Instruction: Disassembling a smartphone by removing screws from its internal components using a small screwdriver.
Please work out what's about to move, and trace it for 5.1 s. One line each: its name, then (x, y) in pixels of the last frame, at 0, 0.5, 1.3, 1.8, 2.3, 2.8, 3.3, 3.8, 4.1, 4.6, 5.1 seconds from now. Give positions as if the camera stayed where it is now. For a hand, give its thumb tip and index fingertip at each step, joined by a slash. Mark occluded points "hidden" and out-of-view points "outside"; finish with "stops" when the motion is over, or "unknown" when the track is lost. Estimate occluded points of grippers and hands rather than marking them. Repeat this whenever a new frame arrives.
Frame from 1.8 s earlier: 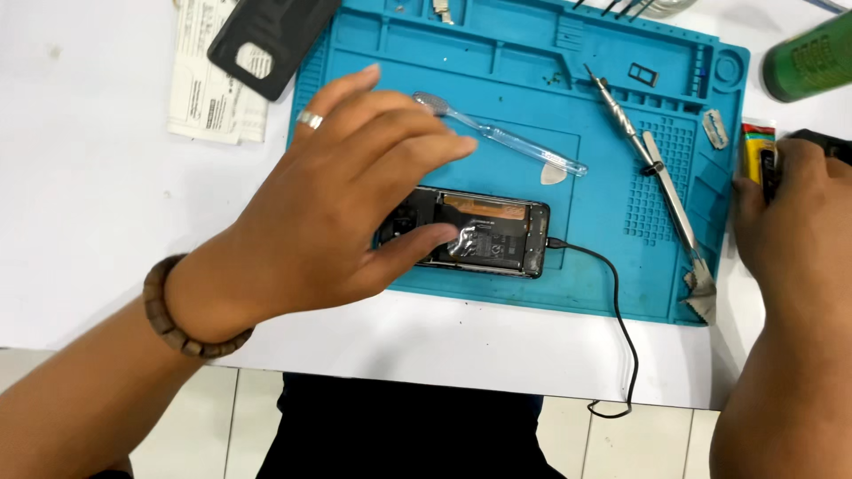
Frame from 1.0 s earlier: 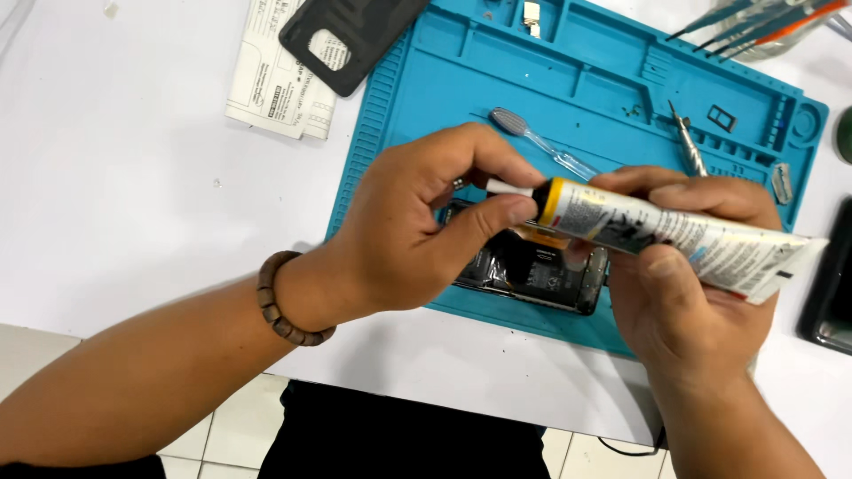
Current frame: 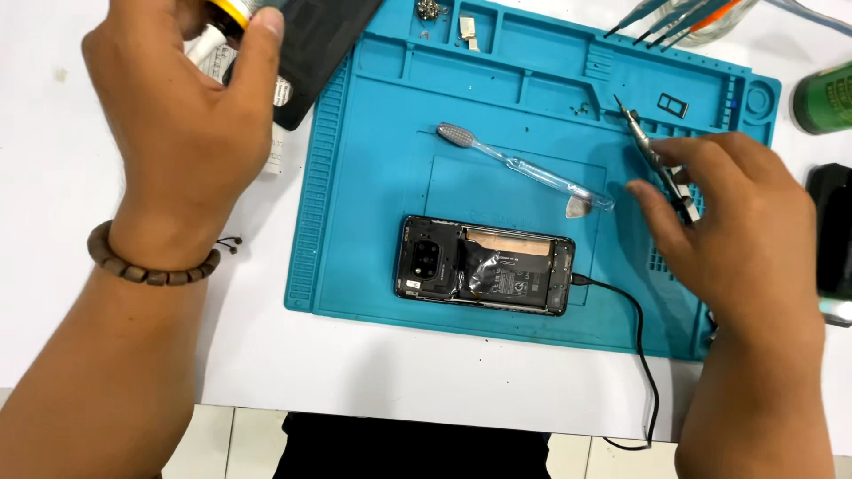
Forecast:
yellow and silver glue tube: (240, 11) outside (250, 28) stops
silver precision screwdriver: (647, 150) (650, 157) (740, 149) (755, 169) (694, 228) (665, 253) (654, 251) (577, 224) (531, 211) (521, 219) (516, 230)
tiny screw: hidden hidden hidden hidden (504, 230) (499, 243) (498, 236) (480, 239) hidden hidden hidden
left hand: (265, 3)/outside (228, 29)/(192, 28) (413, 95)/(413, 63) (508, 108)/(504, 141) (507, 231)/(499, 168) (488, 232)/(484, 192) (488, 229)/(487, 193) (476, 247)/(491, 215) (442, 238)/(492, 212) (447, 235)/(486, 212) (443, 236)/(486, 205)
right hand: (635, 185)/(661, 146) (658, 195)/(678, 168) (782, 139)/(778, 146) (784, 161)/(829, 153) (672, 225)/(777, 188) (659, 238)/(766, 223) (636, 237)/(738, 232) (525, 227)/(540, 233) (499, 228)/(525, 192) (494, 235)/(514, 204) (462, 248)/(522, 219)

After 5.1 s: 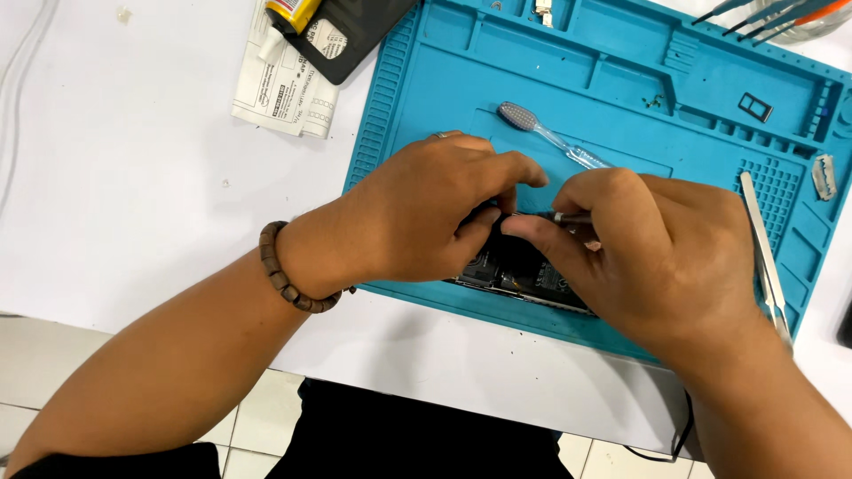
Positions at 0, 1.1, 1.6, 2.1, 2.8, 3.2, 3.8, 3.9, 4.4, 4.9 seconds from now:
silver precision screwdriver: (572, 218) (567, 214) (562, 205) (563, 216) (553, 216) outside (842, 162) outside outside outside
left hand: (491, 217)/(541, 189) (479, 231)/(481, 232) (486, 227)/(481, 234) (492, 239)/(484, 241) (486, 239)/(486, 240) (497, 246)/(512, 236) (553, 186)/(557, 182) (587, 158)/(580, 154) (634, 85)/(622, 108) (629, 83)/(623, 93)
right hand: (512, 231)/(581, 207) (519, 203)/(570, 197) (521, 219)/(569, 182) (546, 217)/(561, 200) (535, 210)/(555, 195) outside (799, 151)/outside (830, 150)/outside outside outside

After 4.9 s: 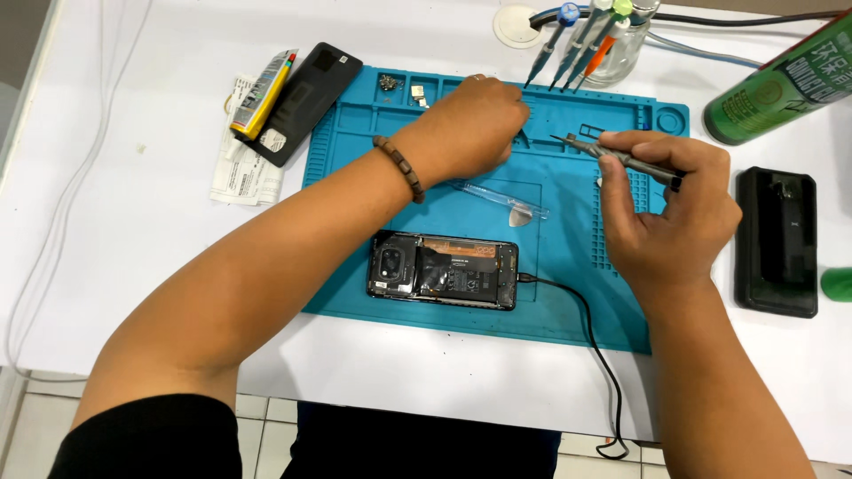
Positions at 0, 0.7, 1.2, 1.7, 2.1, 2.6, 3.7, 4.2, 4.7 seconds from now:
silver precision screwdriver: (623, 160) (469, 201) (465, 196) (438, 209) (405, 204) stops
left hand: (500, 132)/(497, 139) (370, 217)/(359, 175) (366, 218)/(354, 185) (380, 231)/(374, 197) (359, 228)/(388, 201) (367, 232)/(391, 206) (366, 241)/(376, 246) (363, 239)/(362, 252) (361, 237)/(355, 251)
right hand: (607, 152)/(644, 154) (466, 198)/(502, 181) (462, 181)/(496, 175) (421, 217)/(445, 193) (398, 223)/(399, 198) (400, 226)/(395, 202) (397, 222)/(387, 188) (392, 205)/(403, 195) (384, 209)/(403, 197)

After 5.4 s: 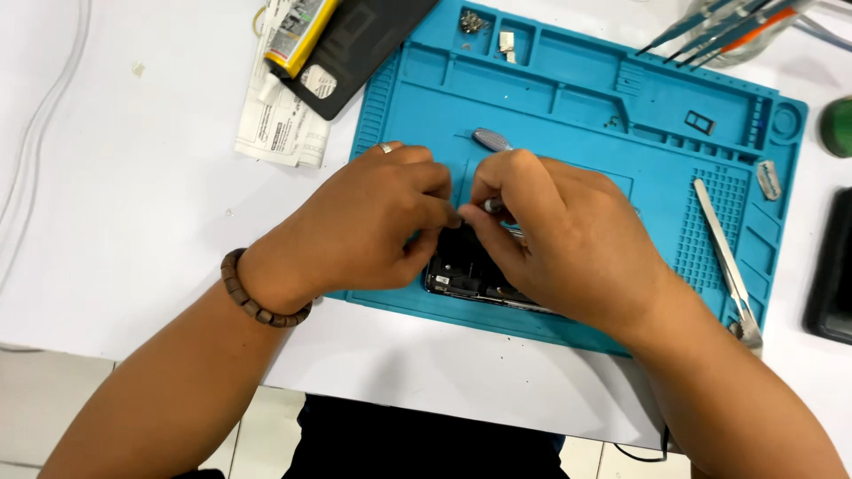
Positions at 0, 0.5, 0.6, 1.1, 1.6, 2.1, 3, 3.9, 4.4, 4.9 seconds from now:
silver precision screwdriver: (495, 205) (810, 200) (805, 198) (802, 208) (793, 212) (788, 212) (735, 253) (543, 242) (528, 240) (519, 261)
left hand: (435, 224)/(447, 234) (497, 194)/(507, 182) (538, 184)/(534, 172) (611, 110)/(593, 125) (606, 112)/(596, 107) (606, 106)/(610, 113) (591, 237)/(593, 197) (464, 262)/(501, 248) (452, 258)/(492, 246) (457, 260)/(498, 245)
right hand: (473, 208)/(493, 195) (813, 176)/outside (816, 180)/outside (796, 188)/outside (788, 189)/(842, 195) (781, 188)/(834, 191) (750, 237)/(807, 243) (515, 259)/(538, 232) (504, 251)/(524, 232) (479, 273)/(516, 244)

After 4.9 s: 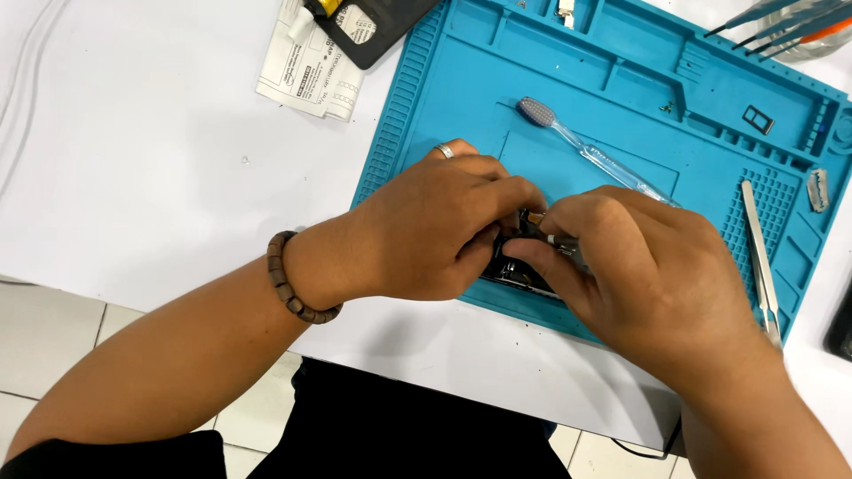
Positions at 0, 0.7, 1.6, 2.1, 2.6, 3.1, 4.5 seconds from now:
silver precision screwdriver: (562, 242) (562, 243) (547, 245) (558, 242) (559, 236) (579, 240) outside
left hand: (492, 235)/(538, 223) (480, 220)/(523, 199) (484, 228)/(504, 213) (485, 229)/(507, 210) (486, 229)/(507, 208) (488, 227)/(514, 206) (629, 79)/(631, 105)
right hand: (515, 251)/(562, 224) (528, 238)/(567, 228) (506, 238)/(555, 234) (535, 239)/(553, 230) (518, 231)/(561, 224) (537, 245)/(563, 218) outside

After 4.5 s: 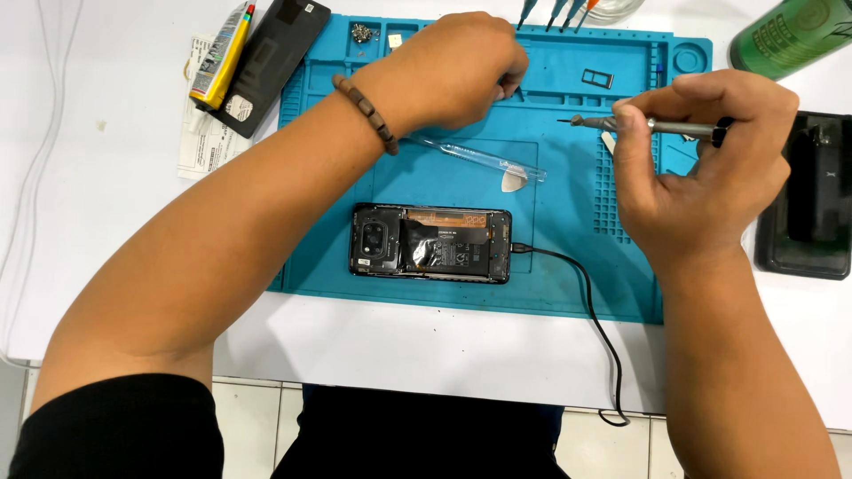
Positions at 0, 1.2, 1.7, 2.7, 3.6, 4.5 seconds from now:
silver precision screwdriver: (650, 125) (629, 131) (496, 194) (470, 218) (406, 228) (402, 220)
tiny screw: hidden hidden (381, 220) (397, 232) hidden hidden
left hand: (478, 78)/(485, 98) (400, 131)/(397, 132) (380, 219)/(377, 164) (391, 236)/(405, 192) (360, 231)/(393, 197) (372, 235)/(391, 204)
right hand: (633, 100)/(689, 85) (609, 104)/(664, 91) (481, 174)/(524, 154) (436, 218)/(460, 225) (374, 252)/(411, 213) (387, 233)/(387, 198)

